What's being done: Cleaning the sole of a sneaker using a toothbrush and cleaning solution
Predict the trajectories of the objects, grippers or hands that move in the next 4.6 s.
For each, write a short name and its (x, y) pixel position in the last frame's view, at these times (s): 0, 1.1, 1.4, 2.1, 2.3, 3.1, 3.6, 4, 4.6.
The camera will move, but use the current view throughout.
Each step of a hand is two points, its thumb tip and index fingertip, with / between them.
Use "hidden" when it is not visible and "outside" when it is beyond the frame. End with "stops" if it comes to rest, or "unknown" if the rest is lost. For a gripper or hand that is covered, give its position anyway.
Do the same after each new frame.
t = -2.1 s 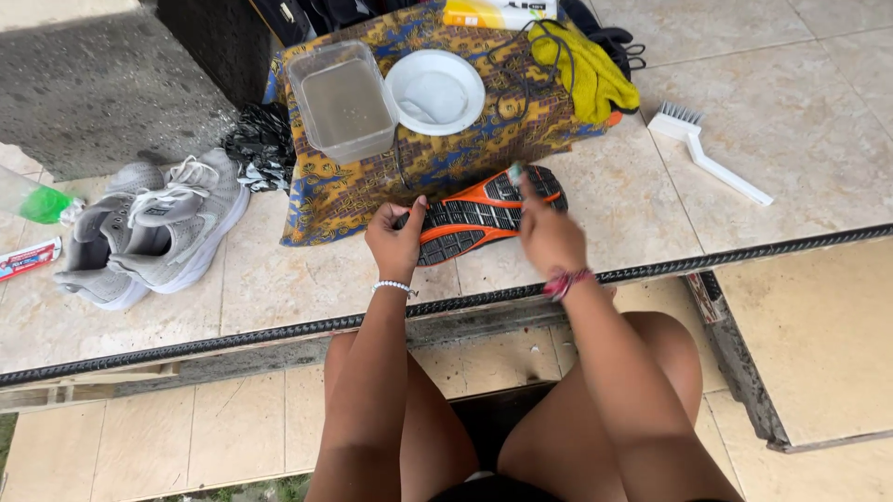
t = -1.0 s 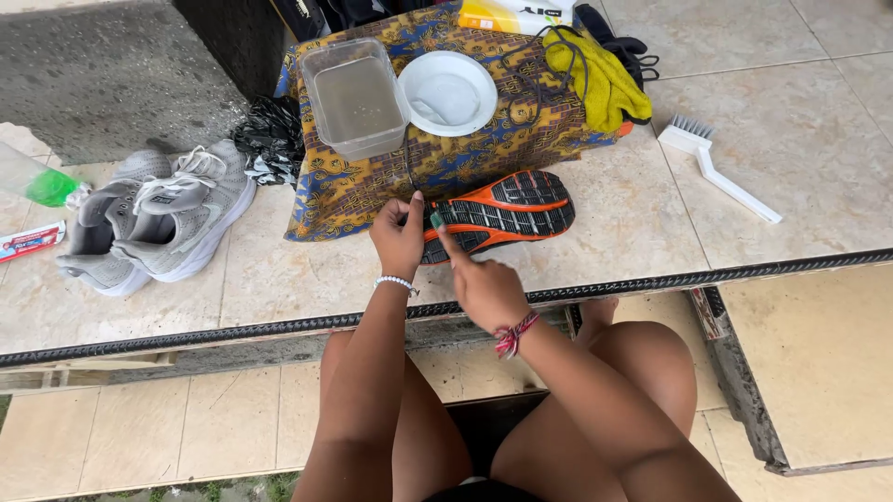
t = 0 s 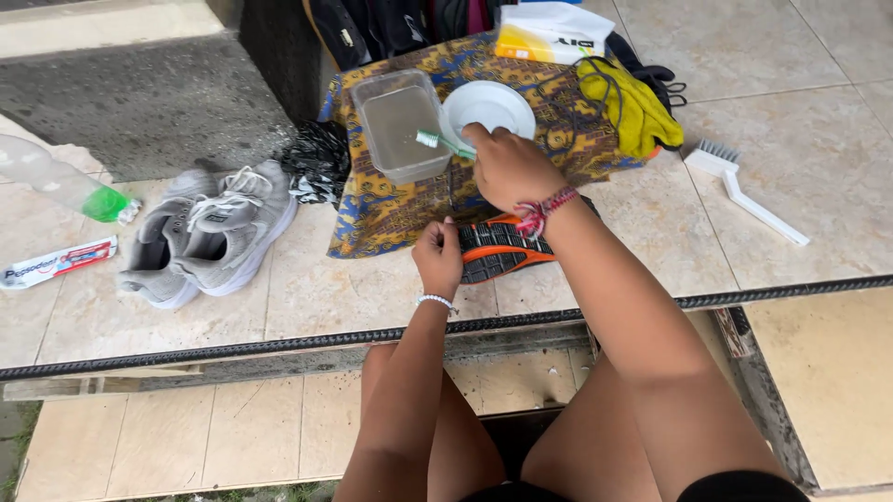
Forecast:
green toothbrush: (458, 148) (490, 266) (488, 261) (481, 274) (468, 245) (482, 287) (477, 261) (477, 264) (489, 270)
right hand: (480, 157)/(466, 136) (508, 284)/(486, 268) (499, 278)/(482, 260) (499, 291)/(480, 275) (483, 272)/(467, 249) (498, 305)/(476, 289) (491, 289)/(473, 264) (491, 286)/(474, 264) (502, 295)/(482, 271)

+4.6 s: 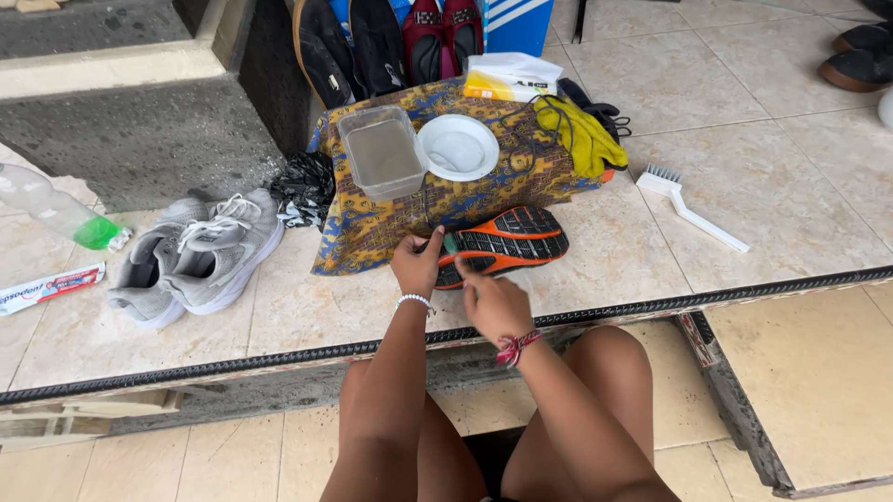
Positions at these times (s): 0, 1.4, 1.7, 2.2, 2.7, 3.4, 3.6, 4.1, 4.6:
green toothbrush: (459, 264) (551, 230) (529, 245) (540, 237) (519, 220) (400, 161) (438, 180) (494, 246) (473, 247)
left hand: (438, 233)/(431, 253) (441, 231)/(433, 248) (439, 228)/(435, 247) (440, 228)/(436, 247) (441, 230)/(434, 245) (438, 222)/(431, 235) (429, 222)/(429, 235) (408, 215)/(431, 230) (394, 216)/(435, 227)
right hand: (470, 284)/(453, 266) (553, 240)/(545, 213) (539, 259)/(524, 230) (540, 255)/(526, 228) (520, 251)/(515, 226) (418, 155)/(405, 159) (466, 184)/(449, 180) (504, 252)/(493, 250) (487, 261)/(470, 255)

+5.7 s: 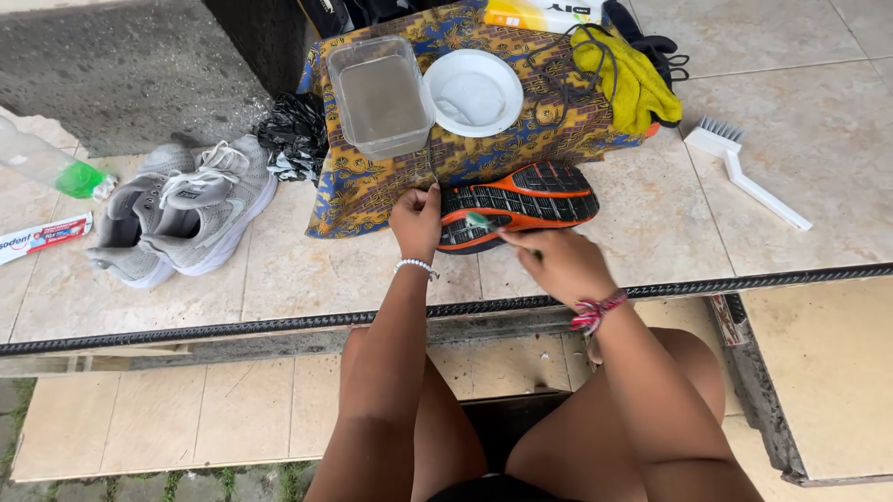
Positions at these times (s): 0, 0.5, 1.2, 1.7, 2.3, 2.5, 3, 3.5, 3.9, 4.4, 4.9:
black and orange sneaker: (509, 206) (510, 209) (470, 223) stops
green toothbrush: (501, 233) (529, 216) (543, 220) (545, 204) (527, 214) (540, 187) (544, 197) (539, 196) (541, 197) (566, 212) (556, 249)
left hand: (432, 188)/(437, 206) (477, 186)/(465, 176) (476, 196)/(465, 192) (504, 189)/(485, 198) (499, 180)/(487, 201) (505, 180)/(487, 198) (513, 190)/(484, 190) (511, 189)/(483, 184) (516, 180)/(486, 207) (531, 200)/(484, 183) (528, 194)/(486, 189)
right hand: (522, 252)/(498, 238) (540, 243)/(526, 215) (553, 255)/(541, 219) (542, 239)/(546, 199) (537, 246)/(526, 220) (542, 210)/(536, 185) (546, 221)/(544, 195) (544, 218)/(535, 193) (543, 221)/(540, 196) (571, 231)/(561, 200) (560, 243)/(541, 256)

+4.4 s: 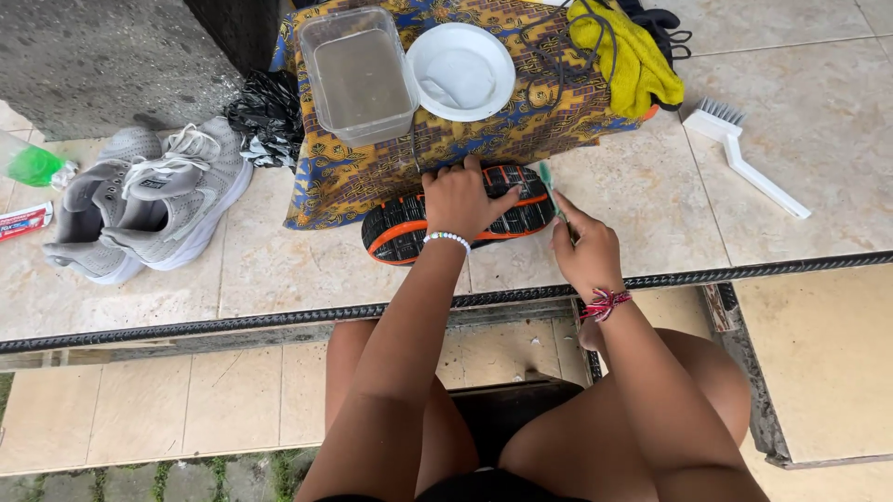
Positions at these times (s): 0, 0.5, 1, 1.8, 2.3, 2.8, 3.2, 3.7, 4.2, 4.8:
green toothbrush: (557, 204) (546, 242) (554, 222) (536, 238) (544, 231) (554, 206) (555, 203) (545, 223) (543, 235) (559, 214)
left hand: (521, 191)/(470, 172) (517, 184)/(473, 178) (518, 186)/(475, 189) (501, 175)/(473, 186) (508, 177)/(474, 184) (505, 179)/(482, 180) (508, 187)/(487, 188) (512, 190)/(488, 190) (523, 197)/(482, 185) (522, 197)/(479, 189)
right hand: (562, 224)/(553, 191) (550, 237)/(530, 249) (550, 232)/(543, 256) (534, 257)/(533, 274) (537, 243)/(539, 267) (552, 212)/(556, 238) (552, 210)/(558, 230) (541, 230)/(543, 253) (539, 241)/(540, 267) (554, 221)/(555, 241)

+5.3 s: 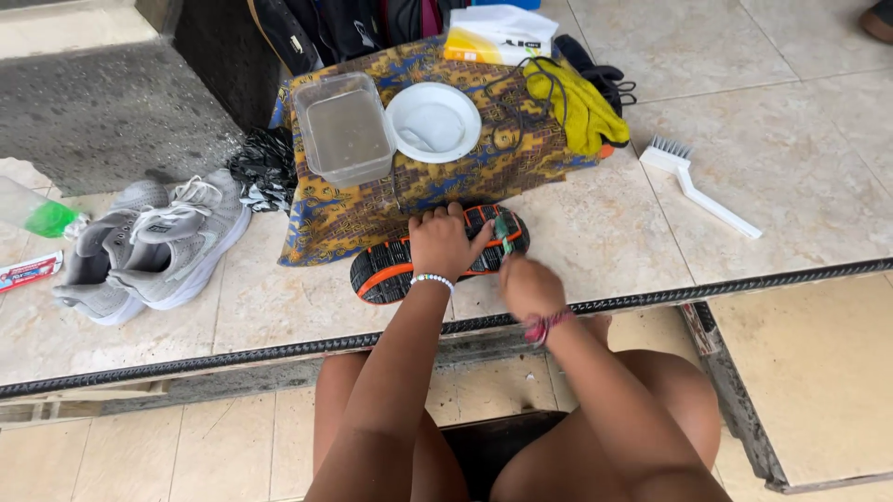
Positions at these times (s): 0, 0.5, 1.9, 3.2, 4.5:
black and orange sneaker: (440, 254) (441, 255) (440, 255) (444, 256) (476, 239)
green toothbrush: (508, 250) (509, 250) (501, 243) (505, 260) (490, 264)
left hand: (491, 223)/(453, 221) (488, 220)/(455, 222) (477, 215)/(455, 223) (479, 219)/(457, 222) (445, 214)/(435, 223)

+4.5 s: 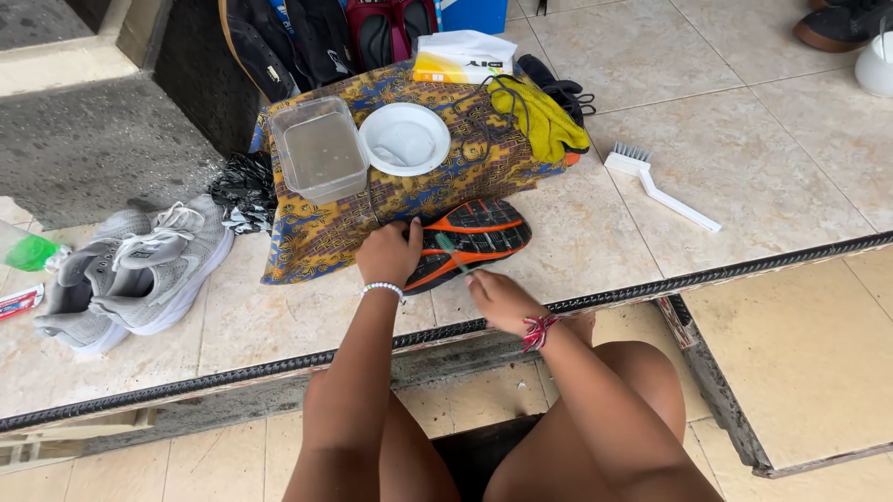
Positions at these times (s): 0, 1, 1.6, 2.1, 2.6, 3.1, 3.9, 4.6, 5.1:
green toothbrush: (463, 268) (438, 281) (478, 269) (473, 270) (510, 250) (529, 248) (474, 256) (533, 221) (504, 238)
right hand: (476, 283)/(471, 296) (439, 286)/(441, 306) (484, 271)/(483, 290) (474, 281)/(469, 291) (512, 253)/(503, 266) (526, 249)/(518, 262) (473, 259)/(474, 282) (533, 247)/(542, 226) (516, 253)/(509, 222)

